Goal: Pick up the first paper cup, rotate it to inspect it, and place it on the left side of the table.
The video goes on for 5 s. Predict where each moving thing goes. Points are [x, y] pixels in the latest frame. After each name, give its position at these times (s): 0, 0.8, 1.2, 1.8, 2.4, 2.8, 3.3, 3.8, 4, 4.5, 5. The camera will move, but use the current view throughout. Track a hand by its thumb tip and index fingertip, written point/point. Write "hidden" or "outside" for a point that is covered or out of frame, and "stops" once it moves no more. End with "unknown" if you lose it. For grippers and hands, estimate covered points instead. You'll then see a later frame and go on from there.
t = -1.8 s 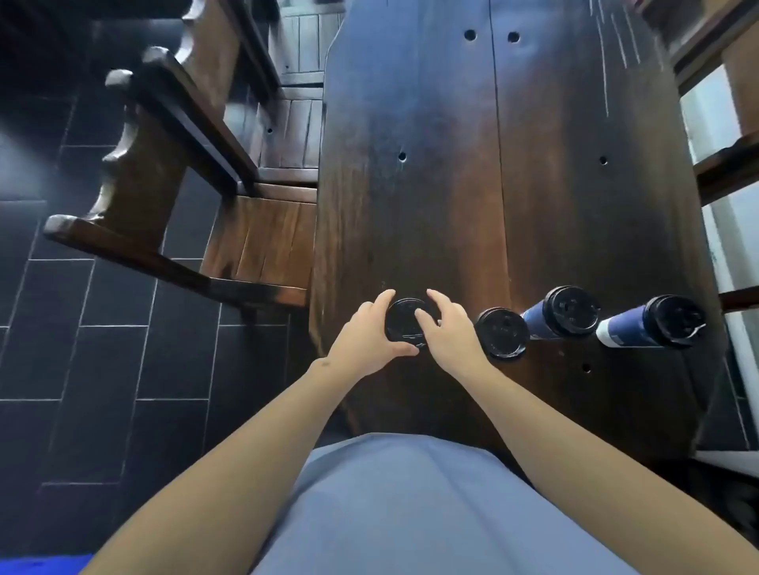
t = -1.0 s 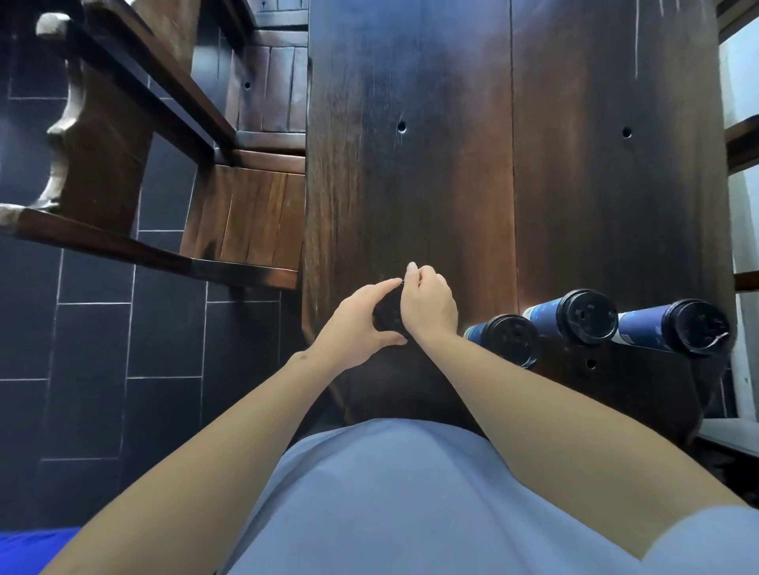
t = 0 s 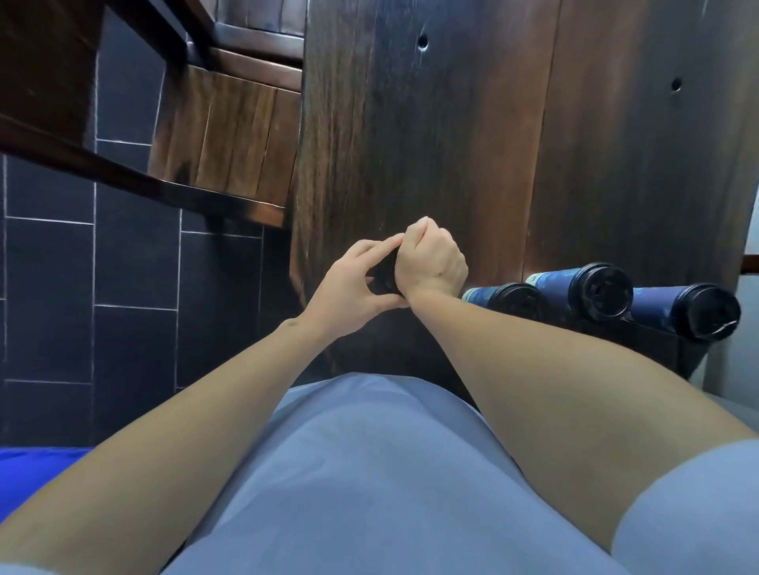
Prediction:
blue paper cup with black lid: [389, 273] [401, 259] [399, 266] [446, 292] [460, 311] [466, 312] [460, 315] [466, 317] [477, 309] [540, 299] [605, 324]
left hand: [404, 298]/[400, 237] [395, 294]/[393, 220] [392, 288]/[419, 242] [374, 297]/[374, 240] [398, 325]/[393, 252] [396, 346]/[397, 252] [398, 341]/[398, 258] [399, 349]/[403, 255] [406, 361]/[409, 246] [446, 332]/[431, 198] [537, 400]/[481, 235]
right hand: [423, 220]/[414, 238] [431, 268]/[415, 251] [416, 292]/[421, 251] [484, 324]/[501, 250] [512, 348]/[521, 270] [519, 352]/[525, 278] [501, 352]/[518, 282] [505, 353]/[526, 281] [513, 349]/[537, 278] [613, 359]/[645, 246] [671, 370]/[713, 260]

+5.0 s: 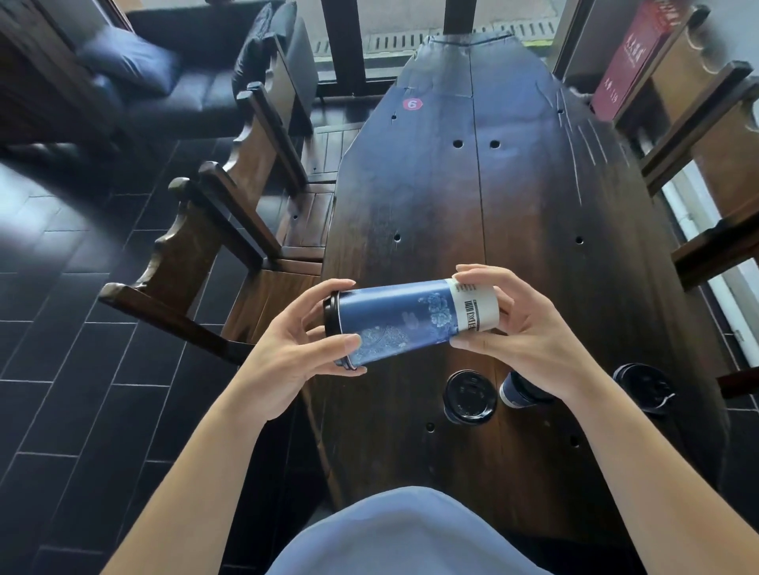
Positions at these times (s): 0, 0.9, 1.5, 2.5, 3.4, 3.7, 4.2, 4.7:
blue paper cup with black lid: [410, 318] [353, 326] [380, 343] [399, 337] [402, 323] [405, 328] [407, 328] [403, 317]
left hand: [359, 341]/[351, 286] [302, 363]/[306, 282] [322, 377]/[325, 302] [336, 372]/[333, 291] [341, 351]/[334, 274] [345, 351]/[341, 274] [344, 344]/[343, 269] [350, 349]/[347, 267]
right hand: [460, 344]/[459, 284] [404, 361]/[411, 302] [437, 369]/[443, 310] [456, 366]/[463, 298] [455, 356]/[460, 288] [454, 365]/[459, 292] [460, 354]/[458, 298] [474, 327]/[465, 290]

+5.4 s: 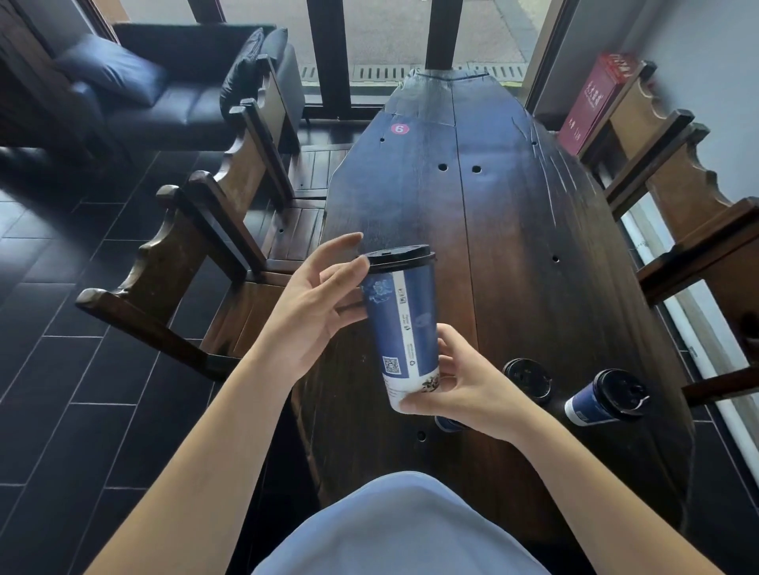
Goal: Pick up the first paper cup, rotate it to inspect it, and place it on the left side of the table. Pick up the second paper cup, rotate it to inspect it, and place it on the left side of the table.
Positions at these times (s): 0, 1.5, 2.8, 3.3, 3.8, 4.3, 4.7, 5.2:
blue paper cup with black lid: [404, 326] [368, 317] stops
blue paper cup with black lid: [449, 423] [449, 423] [449, 423] [459, 402] [435, 354] [428, 342] [422, 347] [420, 348]
left hand: [373, 264]/[365, 240] [367, 325]/[359, 288] [369, 346]/[352, 291] [443, 417]/[446, 367] [434, 373]/[428, 332] [426, 362]/[417, 321] stops
right hand: [397, 406]/[406, 335] [369, 321]/[372, 285] [373, 339]/[387, 301] [452, 413]/[459, 365] [433, 375]/[435, 327] [433, 305]/[430, 311] [430, 302]/[427, 327] [427, 305]/[427, 327]

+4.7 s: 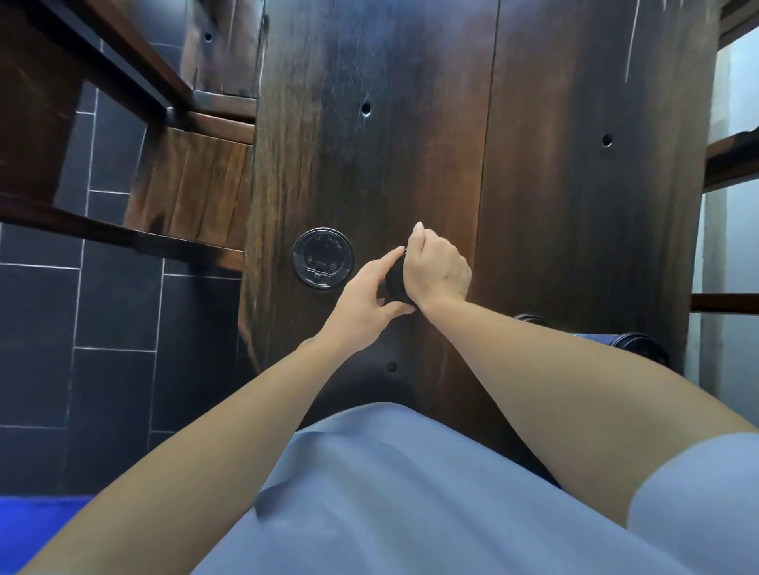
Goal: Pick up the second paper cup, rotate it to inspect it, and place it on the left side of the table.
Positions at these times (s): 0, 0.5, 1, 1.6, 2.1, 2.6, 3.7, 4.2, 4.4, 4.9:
blue paper cup with black lid: [404, 280] [401, 281] [416, 277] [425, 273] [438, 271] [462, 319] [457, 362] stops
left hand: [407, 307]/[398, 250] [408, 307]/[399, 251] [405, 308]/[399, 250] [413, 298]/[441, 250] [418, 280]/[408, 224] [389, 346]/[384, 260] [365, 385]/[369, 284] [359, 389]/[359, 288] [359, 396]/[359, 284] [365, 397]/[364, 281]
right hand: [423, 225]/[414, 257] [419, 228]/[414, 256] [423, 313]/[423, 250] [421, 303]/[427, 240] [466, 289]/[472, 242] [491, 346]/[502, 273] [522, 397]/[535, 316] [522, 396]/[539, 320] [523, 388]/[540, 317] [527, 392]/[544, 319]

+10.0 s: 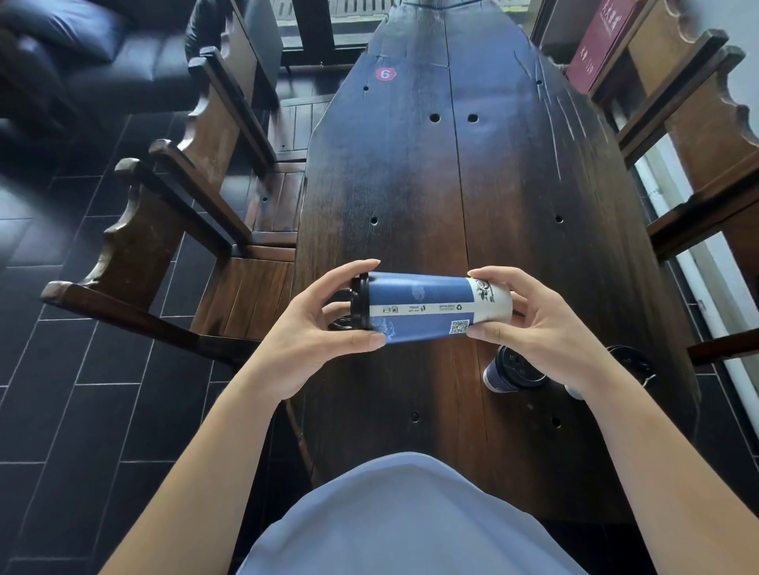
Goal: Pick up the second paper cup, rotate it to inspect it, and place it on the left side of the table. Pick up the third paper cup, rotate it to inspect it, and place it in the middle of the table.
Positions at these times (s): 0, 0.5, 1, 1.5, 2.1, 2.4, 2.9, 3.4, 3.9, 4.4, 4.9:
blue paper cup with black lid: [431, 306] [429, 308] [412, 289] [410, 308] [421, 307] [425, 303] [426, 296] [416, 299] [416, 309] stops
left hand: [382, 338]/[373, 264] [380, 328]/[375, 263] [381, 254]/[365, 230] [392, 250]/[396, 247] [424, 270]/[411, 237] [430, 309]/[409, 253] [427, 319]/[413, 272] [421, 323]/[402, 276] [419, 335]/[406, 292] [422, 333]/[399, 275] [460, 376]/[467, 342]
right hand: [476, 333]/[471, 280] [474, 333]/[473, 279] [404, 368]/[434, 301] [401, 365]/[415, 312] [445, 258]/[432, 236] [442, 297]/[433, 252] [439, 309]/[436, 267] [429, 314]/[423, 279] [430, 324]/[423, 287] [433, 315]/[439, 277] [519, 389]/[529, 361]

